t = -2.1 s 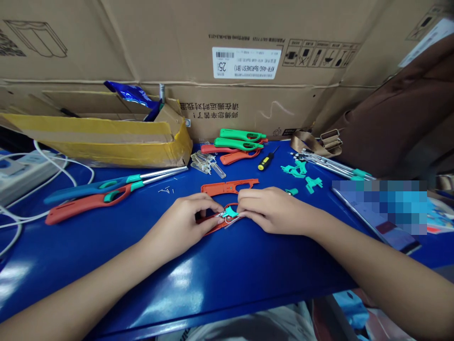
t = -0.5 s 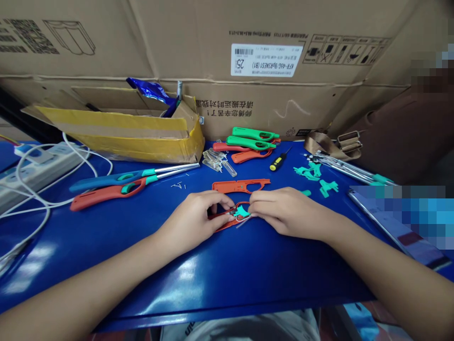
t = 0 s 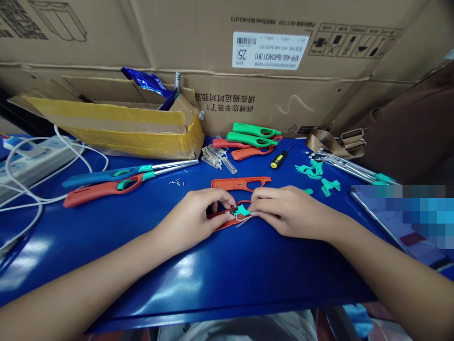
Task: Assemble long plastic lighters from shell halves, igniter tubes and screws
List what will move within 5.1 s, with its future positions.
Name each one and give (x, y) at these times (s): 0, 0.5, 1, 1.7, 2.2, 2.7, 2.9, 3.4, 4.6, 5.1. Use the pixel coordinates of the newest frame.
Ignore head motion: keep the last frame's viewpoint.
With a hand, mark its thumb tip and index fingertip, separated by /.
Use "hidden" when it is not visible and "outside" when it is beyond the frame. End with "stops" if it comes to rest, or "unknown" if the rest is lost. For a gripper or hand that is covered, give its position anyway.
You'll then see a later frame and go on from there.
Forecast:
clear plastic lighter fuel tank: (229, 165) (229, 165) (229, 165) (229, 165) (229, 165) (229, 165) (229, 165) hidden (222, 200) (216, 190)
left hand: (233, 215)/(235, 209) (232, 218)/(238, 212) (233, 220)/(240, 212) (238, 216)/(242, 211) (239, 214)/(241, 206) (227, 195)/(231, 196) (227, 187)/(223, 191) (237, 163)/(233, 158) (228, 208)/(226, 210) (229, 194)/(225, 197)
right hand: (255, 212)/(252, 217) (256, 216)/(258, 223) (253, 219)/(254, 211) (252, 219)/(241, 210) (254, 215)/(239, 201) (253, 202)/(247, 196) (250, 218)/(245, 214) (251, 218)/(243, 215) (248, 223)/(239, 214) (246, 218)/(241, 220)

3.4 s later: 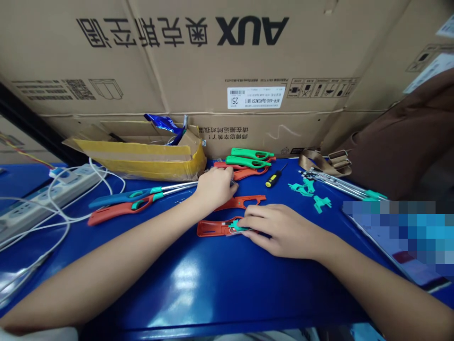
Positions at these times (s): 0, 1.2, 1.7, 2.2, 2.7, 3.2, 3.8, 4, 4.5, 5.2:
clear plastic lighter fuel tank: hidden (219, 217) (214, 209) (216, 215) (219, 224) (228, 226) (229, 225) (228, 226) (230, 228) (230, 230)
left hand: (235, 183)/(231, 179) (224, 225)/(224, 227) (226, 213)/(223, 215) (227, 214)/(229, 223) (227, 229)/(216, 234) (226, 226)/(229, 234) (227, 225)/(229, 231) (228, 226)/(229, 232) (229, 227)/(230, 233) (230, 232)/(230, 236)
right hand: (246, 234)/(240, 232) (244, 239)/(235, 231) (242, 234)/(238, 236) (241, 227)/(246, 226) (242, 222)/(248, 217) (239, 228)/(240, 231) (240, 228)/(236, 235) (240, 229)/(236, 235) (241, 227)/(238, 239) (241, 231)/(240, 243)

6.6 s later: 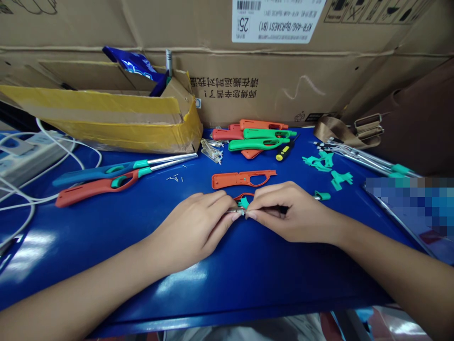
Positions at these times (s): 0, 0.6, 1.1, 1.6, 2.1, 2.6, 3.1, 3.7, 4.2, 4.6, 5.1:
clear plastic lighter fuel tank: (237, 213) (235, 205) (235, 207) (236, 208) (237, 210) (236, 210) (238, 213) (237, 215) (237, 215) (237, 214) (227, 210)
left hand: (238, 216)/(236, 218) (235, 208)/(234, 216) (236, 209)/(236, 217) (237, 211)/(238, 216) (238, 212)/(238, 218) (238, 212)/(239, 218) (240, 214)/(239, 220) (240, 216)/(239, 224) (240, 216)/(239, 223) (240, 215)/(239, 221) (231, 214)/(236, 208)
right hand: (250, 214)/(249, 225) (253, 204)/(244, 209) (250, 206)/(242, 212) (248, 208)/(242, 214) (247, 212)/(242, 213) (250, 208)/(244, 216) (252, 210)/(244, 220) (250, 214)/(246, 217) (253, 213)/(250, 221) (252, 211)/(245, 217) (255, 205)/(245, 199)

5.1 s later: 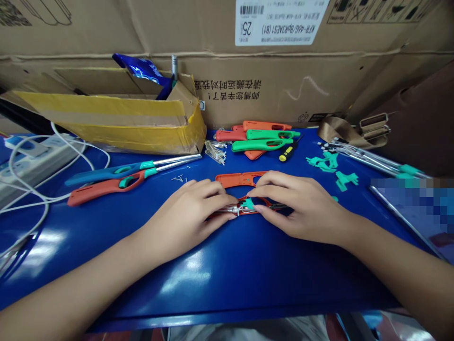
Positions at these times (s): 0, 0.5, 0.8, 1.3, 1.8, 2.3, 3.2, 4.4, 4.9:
left hand: (234, 214)/(240, 207) (229, 211)/(234, 210) (231, 212)/(235, 210) (229, 211)/(235, 211) (229, 211)/(235, 210) (220, 208)/(225, 204) (233, 217)/(250, 212) (231, 217)/(245, 214) (231, 217)/(246, 214)
right hand: (259, 205)/(249, 200) (259, 227)/(238, 216) (259, 234)/(234, 215) (255, 237)/(235, 220) (259, 235)/(235, 213) (264, 209)/(254, 208) (264, 208)/(264, 215) (263, 222)/(255, 219) (266, 219)/(260, 223)

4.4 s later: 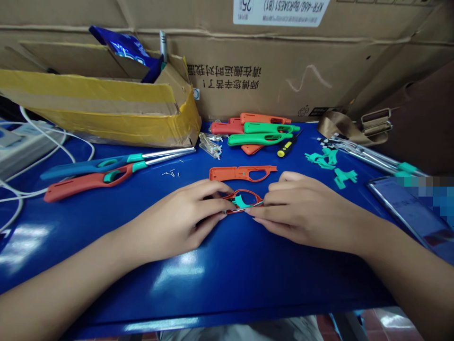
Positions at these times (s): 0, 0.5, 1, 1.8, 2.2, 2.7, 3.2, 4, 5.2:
right hand: (259, 221)/(250, 217) (262, 218)/(256, 222) (262, 217)/(260, 223) (262, 221)/(261, 226) (263, 219)/(259, 224) (263, 220)/(261, 222) (264, 221)/(261, 221) (262, 220)/(265, 222) (260, 223)/(251, 217)

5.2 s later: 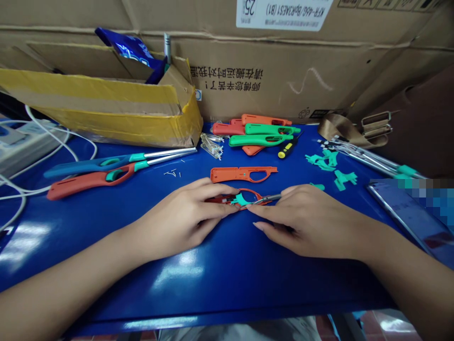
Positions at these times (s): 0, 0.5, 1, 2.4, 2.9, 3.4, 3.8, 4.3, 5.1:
orange lighter cover shell half: (243, 174) (243, 174) (243, 174) (243, 174) (243, 174) (245, 174) (244, 174) (238, 193) (237, 200)
left hand: (225, 212)/(244, 211) (225, 213)/(245, 211) (222, 213)/(246, 211) (222, 212)/(249, 209) (226, 212)/(245, 208) (222, 214)/(239, 201) (224, 197)/(233, 178) (220, 204)/(227, 189) (216, 211)/(225, 201)
right hand: (260, 224)/(251, 218) (260, 223)/(250, 216) (260, 223)/(261, 225) (260, 220)/(269, 228) (264, 196)/(258, 202) (265, 181)/(263, 183) (273, 167)/(266, 168) (255, 203)/(247, 182) (256, 211)/(249, 193)

